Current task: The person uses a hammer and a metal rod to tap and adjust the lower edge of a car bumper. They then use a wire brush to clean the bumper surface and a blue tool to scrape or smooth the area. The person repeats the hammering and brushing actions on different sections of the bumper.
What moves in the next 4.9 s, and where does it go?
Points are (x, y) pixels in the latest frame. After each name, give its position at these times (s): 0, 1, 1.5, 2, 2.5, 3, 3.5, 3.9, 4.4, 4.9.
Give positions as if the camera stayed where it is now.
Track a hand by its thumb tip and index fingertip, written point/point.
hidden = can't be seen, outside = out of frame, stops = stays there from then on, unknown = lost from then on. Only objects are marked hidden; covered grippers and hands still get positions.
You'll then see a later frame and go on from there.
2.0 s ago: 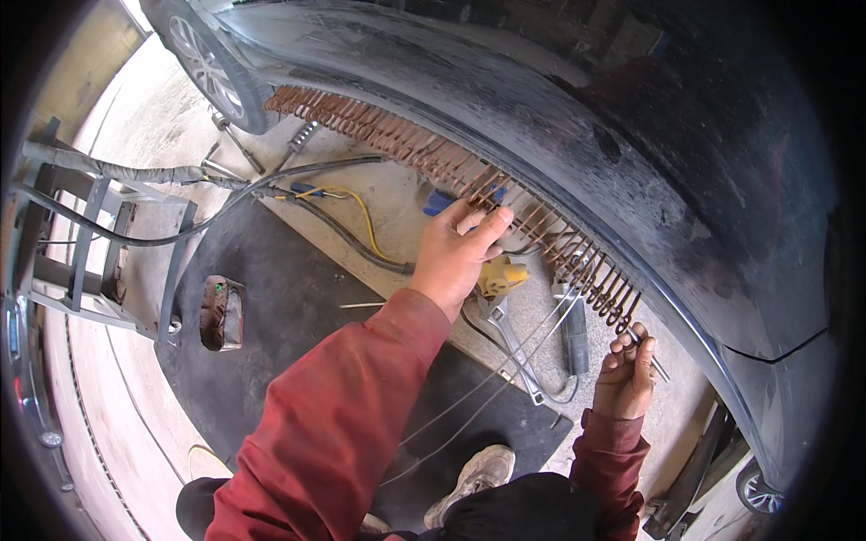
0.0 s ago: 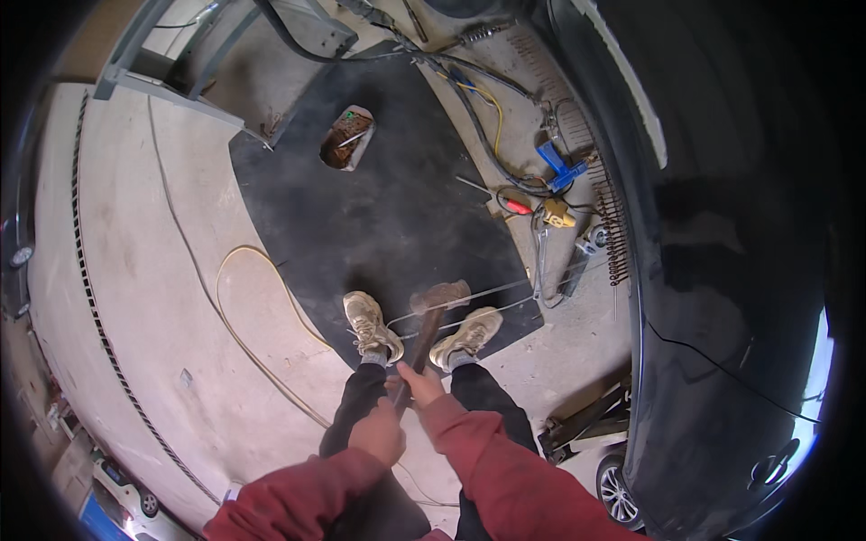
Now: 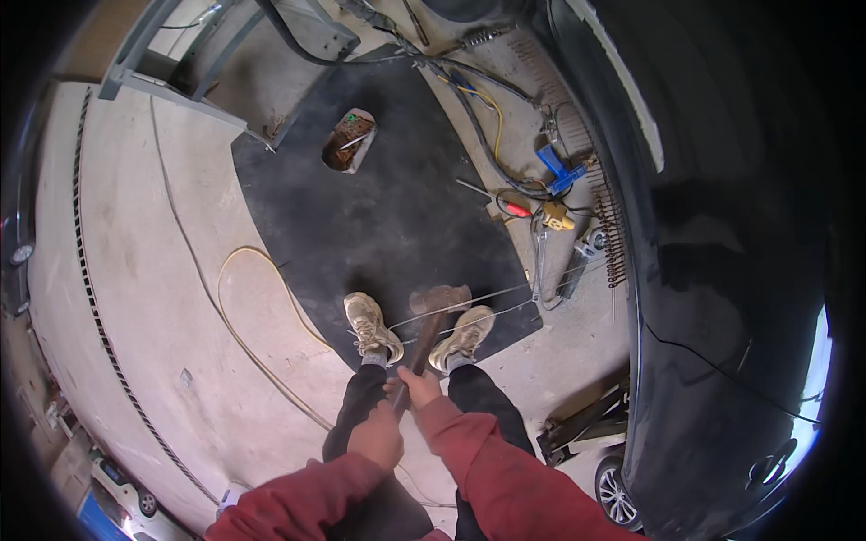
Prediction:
long-handled sledgehammer: (425, 341) (377, 384) (377, 388) (430, 377) (422, 388) (404, 396) (390, 392) (408, 386) (400, 394) (391, 387)
left hand: (398, 428)/(385, 413) (365, 504)/(356, 488) (368, 523)/(369, 508) (397, 521)/(397, 507) (412, 526)/(410, 514) (404, 525)/(404, 515) (395, 520)/(394, 510) (384, 519)/(386, 509) (394, 518)/(395, 509) (374, 512)/(375, 503)
right hand: (400, 363)/(401, 369) (358, 395)/(364, 399) (357, 407)/(363, 407) (397, 397)/(402, 399) (401, 408)/(406, 409) (388, 418)/(394, 419) (374, 412)/(379, 413) (382, 409)/(387, 412) (381, 411)/(387, 412) (375, 405)/(379, 408)

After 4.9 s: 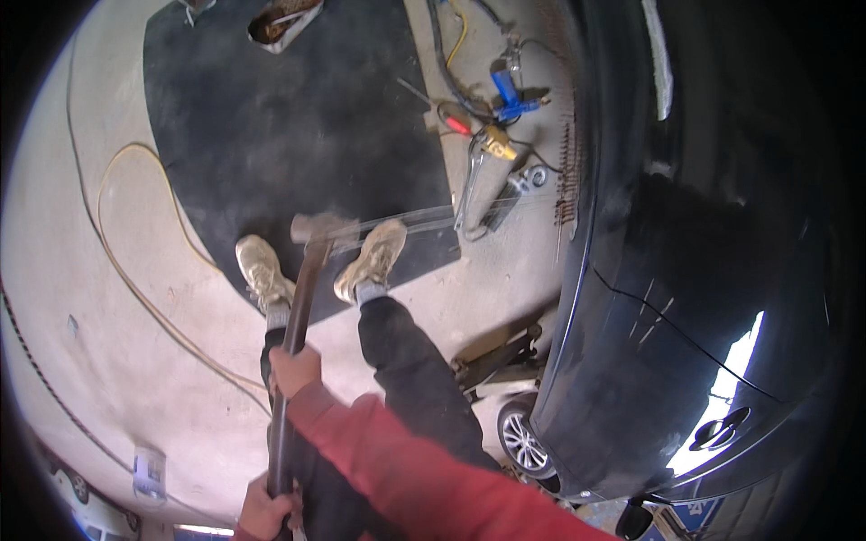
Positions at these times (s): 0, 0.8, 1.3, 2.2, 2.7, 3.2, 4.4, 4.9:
long-handled sledgehammer: (298, 322) (309, 315) (301, 314) (317, 302) (304, 306) (317, 292) (320, 203) (294, 166)
left hand: (303, 498)/(299, 484) (313, 496)/(308, 482) (314, 486)/(310, 471) (312, 480)/(308, 464) (295, 481)/(292, 469) (292, 457)/(284, 445) (271, 347)/(261, 335) (210, 267)/(201, 264)
right hand: (277, 346)/(282, 350) (280, 343)/(288, 345) (291, 333)/(298, 336) (286, 324)/(292, 327) (275, 333)/(280, 339) (352, 291)/(347, 293) (546, 254)/(543, 249) (550, 252)/(544, 244)

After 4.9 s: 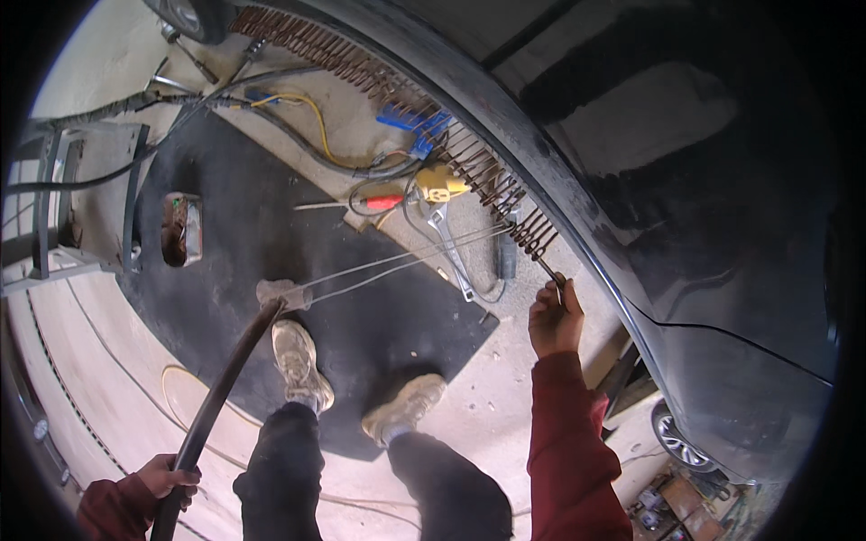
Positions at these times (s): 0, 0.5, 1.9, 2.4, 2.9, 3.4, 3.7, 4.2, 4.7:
long-handled sledgehammer: (227, 376) (253, 330) (268, 274) (270, 277) (270, 278) (295, 273) stops
straight metal rod: (509, 222) (518, 233) (502, 222) (492, 216) (494, 218) (500, 219) (503, 220) (503, 222) (515, 235)
left hand: (196, 478)/(195, 476) (246, 382)/(240, 384) (271, 346)/(271, 344) (272, 347)/(270, 345) (268, 344)/(253, 346) (425, 268)/(420, 240) (480, 241)/(474, 227) stops
right hand: (571, 281)/(558, 276) (553, 285)/(551, 277) (536, 258)/(543, 263) (538, 260)/(546, 263) (541, 262)/(548, 265) (536, 262)/(545, 267) (536, 262)/(543, 267) (538, 265)/(543, 271) (544, 272)/(550, 278)

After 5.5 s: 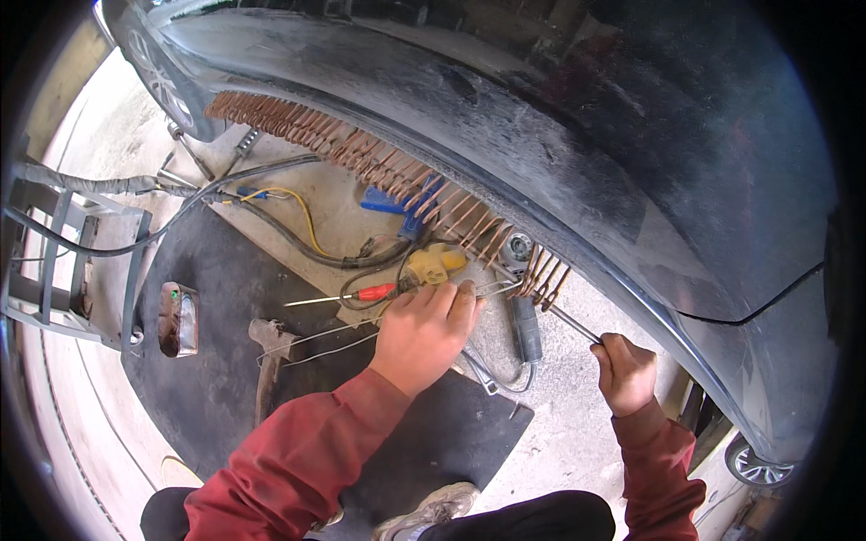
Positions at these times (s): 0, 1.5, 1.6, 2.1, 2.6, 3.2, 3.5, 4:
long steel wire loop: (386, 325) (389, 325) (390, 325) (387, 324) (386, 328) (457, 345) (400, 360) (392, 359)
straight metal rod: (552, 310) (585, 336) (585, 339) (585, 341) (569, 433) (529, 455) (529, 455) hidden
left hand: (473, 304)/(467, 288) (467, 307)/(470, 285) (467, 308)/(470, 285) (470, 308)/(469, 287) (479, 297)/(473, 286) (463, 386)/(457, 372) (394, 413)/(390, 398) (358, 416)/(358, 402)
right hand: (594, 348)/(602, 349) (618, 371)/(626, 369) (618, 375)/(623, 376) (626, 379)/(625, 393) (596, 468)/(597, 478) (562, 441)/(567, 433) (549, 306)/(534, 322) (559, 285)/(538, 315)

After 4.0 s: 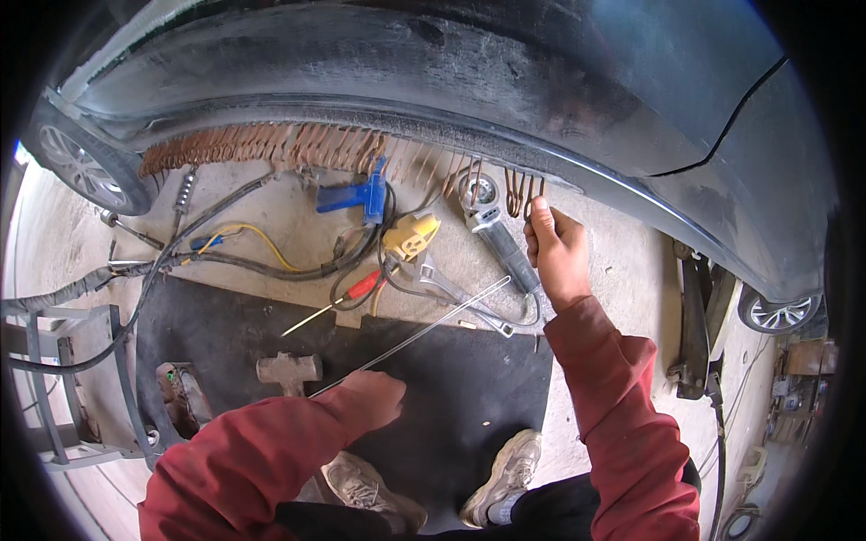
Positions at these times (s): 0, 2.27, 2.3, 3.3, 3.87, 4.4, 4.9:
bunch of copper pull rings: (528, 200) (526, 246) (529, 243) (526, 209) (523, 240) (521, 226) (518, 214)
right hand: (537, 200)/(528, 236) (531, 211)/(513, 225) (531, 207)/(513, 221) (525, 196)/(524, 223) (527, 218)/(505, 233) (521, 209)/(501, 210) (515, 195)/(499, 222)

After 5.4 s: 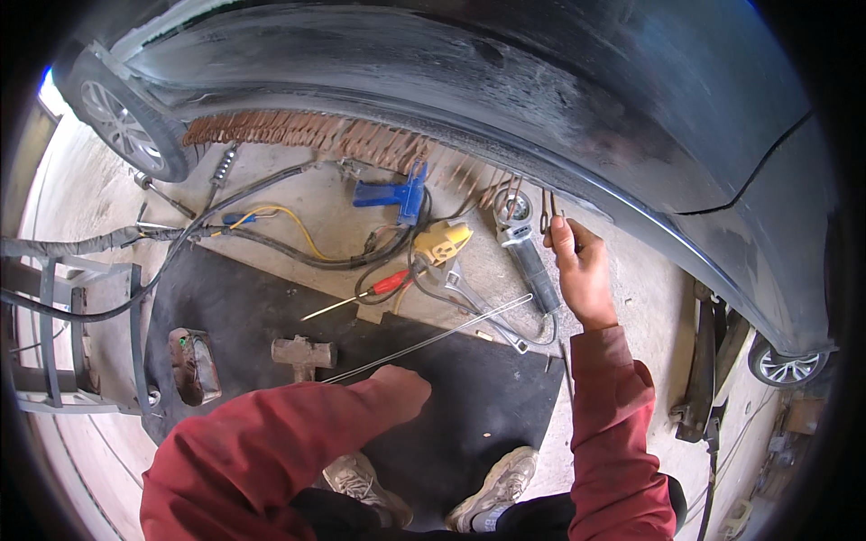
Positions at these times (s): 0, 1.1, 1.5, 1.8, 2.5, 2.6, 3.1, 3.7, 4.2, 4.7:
long steel wire loop: (426, 341) (425, 341) (421, 344) (421, 343) (413, 346) (411, 347) (413, 346) (410, 357) stops
bunch of copper pull rings: (553, 230) (550, 238) (552, 226) (543, 222) (498, 289) (492, 295) (493, 291) (462, 307) (502, 282) (488, 280)
left hand: (412, 402)/(408, 402) (409, 409)/(403, 404) (405, 410)/(399, 405) (398, 411)/(393, 408) (398, 406)/(393, 403) (397, 401)/(393, 398) (390, 401)/(387, 401) (386, 412)/(380, 404) (391, 413)/(385, 404) (399, 410)/(393, 406)
right hand: (555, 219)/(548, 242) (558, 213)/(546, 245) (542, 206)/(549, 231) (546, 210)/(533, 235) (501, 259)/(484, 266) (496, 268)/(482, 269) (479, 290)/(486, 294) (460, 313)/(468, 312) (498, 283)/(504, 286) (497, 245)/(496, 248)

